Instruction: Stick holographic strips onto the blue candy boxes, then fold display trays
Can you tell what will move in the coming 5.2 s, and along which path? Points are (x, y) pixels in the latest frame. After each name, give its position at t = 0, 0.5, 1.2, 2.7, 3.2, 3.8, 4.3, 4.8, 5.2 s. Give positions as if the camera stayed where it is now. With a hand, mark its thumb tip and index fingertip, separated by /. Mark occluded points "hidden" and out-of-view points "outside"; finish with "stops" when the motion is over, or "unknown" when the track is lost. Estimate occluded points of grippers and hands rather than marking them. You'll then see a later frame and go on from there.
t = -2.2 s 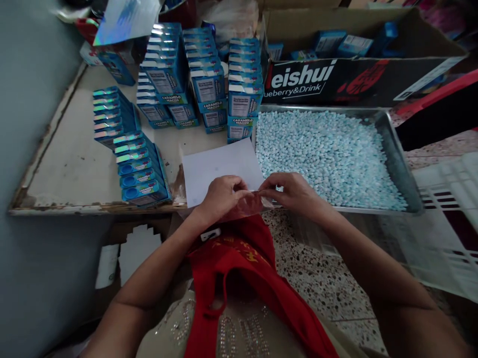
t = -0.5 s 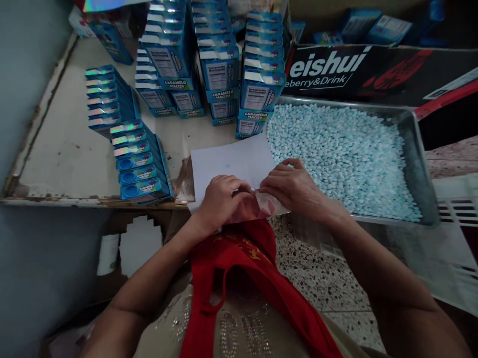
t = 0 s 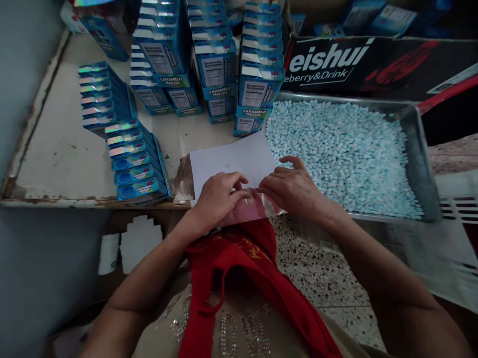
white backing sheet with holographic strips: (234, 176) (238, 177) (241, 172) (250, 173) (253, 172) (251, 169) (257, 169) stops
left hand: (248, 193)/(247, 188) (248, 195)/(243, 196) (255, 187)/(254, 189) (246, 197)/(245, 197) (238, 196)/(243, 197) (233, 193)/(236, 194) (226, 196)/(226, 196) (229, 191)/(229, 195) (222, 192)/(218, 191)
right hand: (260, 188)/(265, 195) (264, 184)/(265, 192) (267, 178)/(264, 186) (255, 192)/(258, 198) (259, 188)/(254, 192) (244, 189)/(243, 193) (243, 187)/(245, 193) (237, 188)/(238, 193) (239, 186)/(239, 194)

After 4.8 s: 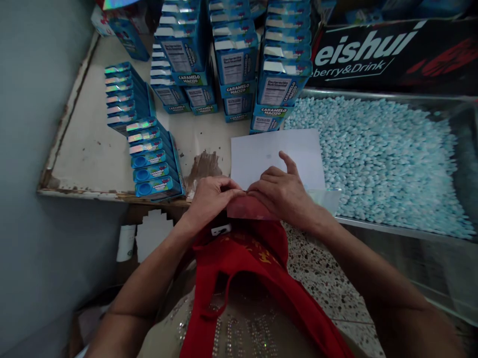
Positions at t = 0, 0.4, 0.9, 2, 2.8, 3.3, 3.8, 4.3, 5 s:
white backing sheet with holographic strips: (278, 173) (279, 173) (279, 174) (273, 183) (267, 173) (267, 182) stops
holographic strip: hidden hidden hidden (238, 210) (217, 214) (169, 189) (139, 184) (142, 169) (151, 169)
left hand: (243, 192)/(242, 196) (235, 192)/(232, 191) (241, 190)/(234, 193) (235, 197)/(233, 200) (221, 184)/(221, 180) (132, 199)/(156, 202) (105, 187)/(122, 193) (122, 170)/(115, 180) (137, 174)/(135, 185)
right hand: (252, 189)/(252, 194) (253, 187)/(253, 196) (256, 186)/(260, 192) (244, 212)/(234, 199) (191, 225)/(205, 227) (149, 190)/(174, 193) (113, 185)/(140, 187) (129, 167)/(146, 171) (140, 162)/(157, 159)

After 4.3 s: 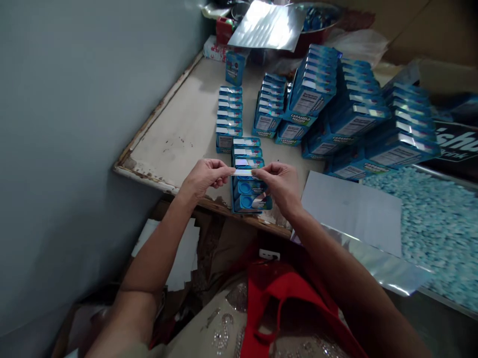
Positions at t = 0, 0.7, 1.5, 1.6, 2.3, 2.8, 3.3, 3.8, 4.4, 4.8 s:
white backing sheet with holographic strips: (353, 225) (353, 225) (353, 225) (353, 225) (353, 225) (353, 225) (353, 225) (354, 212) (344, 210) (347, 209)
holographic strip: (259, 199) (264, 198) (255, 194) (253, 196) (249, 188) (247, 185) (254, 181) stops
left hand: (240, 170)/(228, 178) (238, 176)/(224, 184) (250, 195)/(235, 202) (248, 195)/(233, 204) (245, 187)/(233, 195) (246, 186)/(231, 194) (286, 217)/(287, 212) (323, 219)/(320, 226) (324, 221)/(319, 229) (328, 220)/(322, 231)
right hand: (252, 170)/(256, 177) (257, 168)/(271, 170) (265, 187)/(280, 175) (263, 192)/(278, 183) (259, 184)/(271, 176) (259, 181)/(271, 172) (369, 222)/(361, 221) (341, 234)/(340, 215) (329, 245)/(326, 226) (331, 236)/(331, 222)

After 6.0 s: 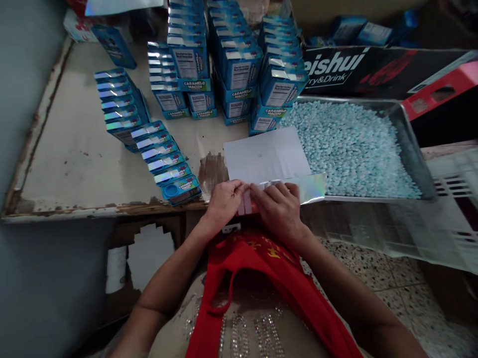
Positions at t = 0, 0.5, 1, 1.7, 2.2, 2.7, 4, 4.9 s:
right hand: (255, 196)/(251, 187) (258, 202)/(250, 191) (257, 196)/(254, 187) (259, 201)/(252, 189) (258, 204)/(254, 204) (259, 197)/(251, 192) (255, 194)/(256, 197) (270, 196)/(255, 181)

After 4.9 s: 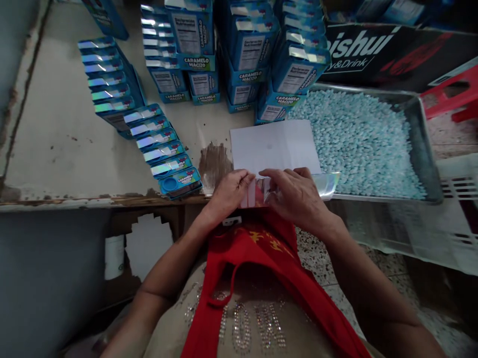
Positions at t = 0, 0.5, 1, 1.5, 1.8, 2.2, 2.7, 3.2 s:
white backing sheet with holographic strips: (276, 159) (276, 159) (274, 162) (278, 169) stops
holographic strip: hidden (276, 190) (288, 192) (274, 197) (264, 197) (198, 210) (166, 193) (167, 192)
left hand: (256, 174)/(252, 189) (258, 183)/(253, 184) (252, 179)/(248, 164) (269, 190)/(266, 187) (255, 197)/(246, 203) (186, 214)/(188, 221) (155, 193)/(156, 203) (157, 194)/(158, 207)
right hand: (274, 193)/(260, 177) (274, 193)/(264, 177) (289, 206)/(297, 186) (283, 215)/(281, 194) (278, 200)/(290, 187) (208, 204)/(225, 191) (178, 184)/(185, 169) (177, 184)/(186, 165)

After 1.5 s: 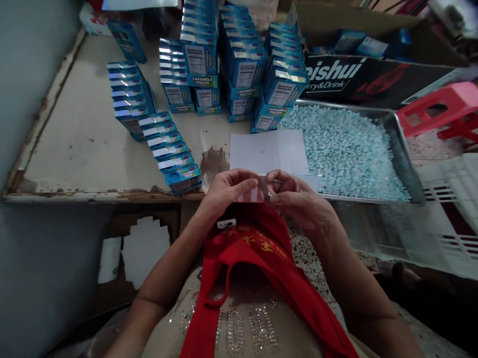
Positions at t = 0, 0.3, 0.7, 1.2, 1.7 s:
holographic strip: (263, 186) (255, 187) (197, 196) (170, 184) (170, 184)
left hand: (259, 180)/(258, 180) (247, 186)/(240, 193) (186, 199)/(187, 207) (160, 183)/(160, 192) (161, 184)/(161, 197)
right hand: (269, 199)/(268, 183) (266, 188)/(278, 179) (205, 189)/(221, 180) (180, 176)/(187, 163) (180, 177)/(188, 161)

